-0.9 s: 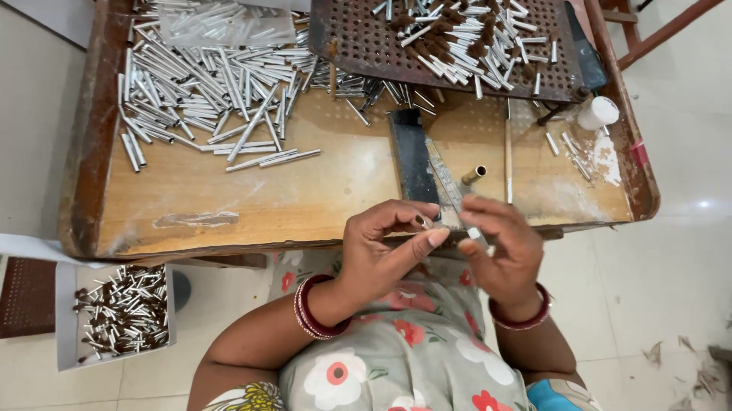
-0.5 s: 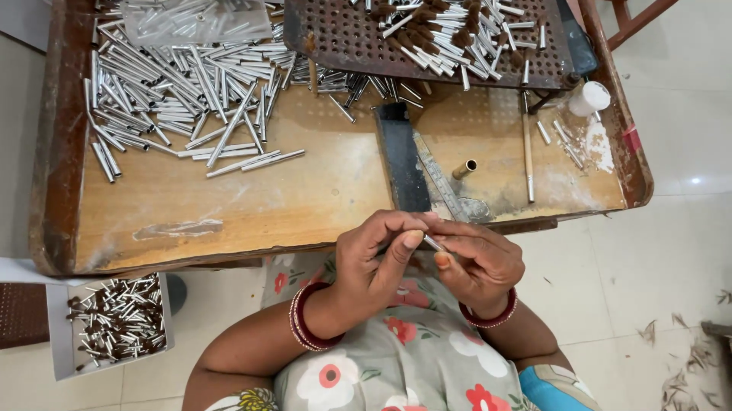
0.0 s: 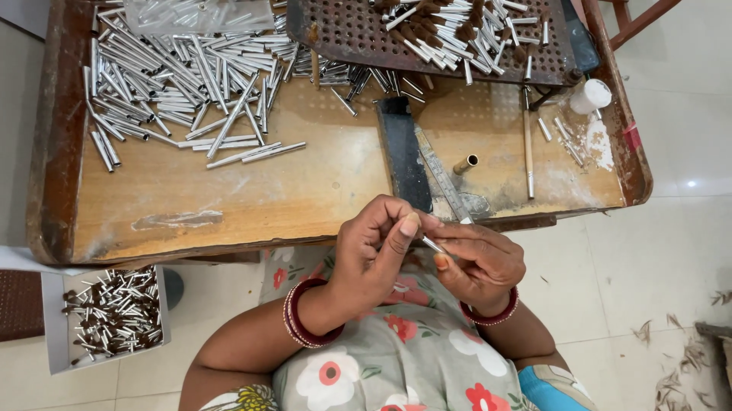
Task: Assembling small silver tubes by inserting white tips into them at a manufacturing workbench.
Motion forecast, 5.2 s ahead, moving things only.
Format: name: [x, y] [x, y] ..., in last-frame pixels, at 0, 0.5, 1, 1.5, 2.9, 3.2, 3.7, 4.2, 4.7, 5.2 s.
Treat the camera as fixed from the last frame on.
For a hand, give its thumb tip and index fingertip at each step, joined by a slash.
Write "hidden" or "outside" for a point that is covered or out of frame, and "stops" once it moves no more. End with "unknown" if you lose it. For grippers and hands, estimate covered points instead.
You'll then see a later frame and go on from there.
short silver tube: [432, 244] [450, 246] [488, 246] [485, 244] [462, 242] [456, 235] [469, 228] [519, 139] [519, 128] [519, 128]
tuft of brown bristles: [433, 229] [445, 239] [478, 239] [474, 241] [452, 226] [434, 229] [439, 223] [388, 184] [412, 218] hidden
left hand: [408, 222]/[417, 226] [445, 254]/[441, 249] [439, 286]/[436, 264] [445, 270]/[432, 264] [425, 227]/[443, 203] [436, 216]/[436, 196] [435, 219]/[428, 224] [374, 179]/[370, 190] [409, 218]/[403, 222] [356, 108]/[352, 100]
right hand: [436, 257]/[444, 242] [442, 273]/[458, 253] [497, 257]/[496, 249] [489, 260]/[488, 251] [455, 258]/[470, 245] [454, 238]/[465, 233] [473, 229]/[472, 228] [464, 202]/[482, 176] [420, 225]/[423, 214] unknown

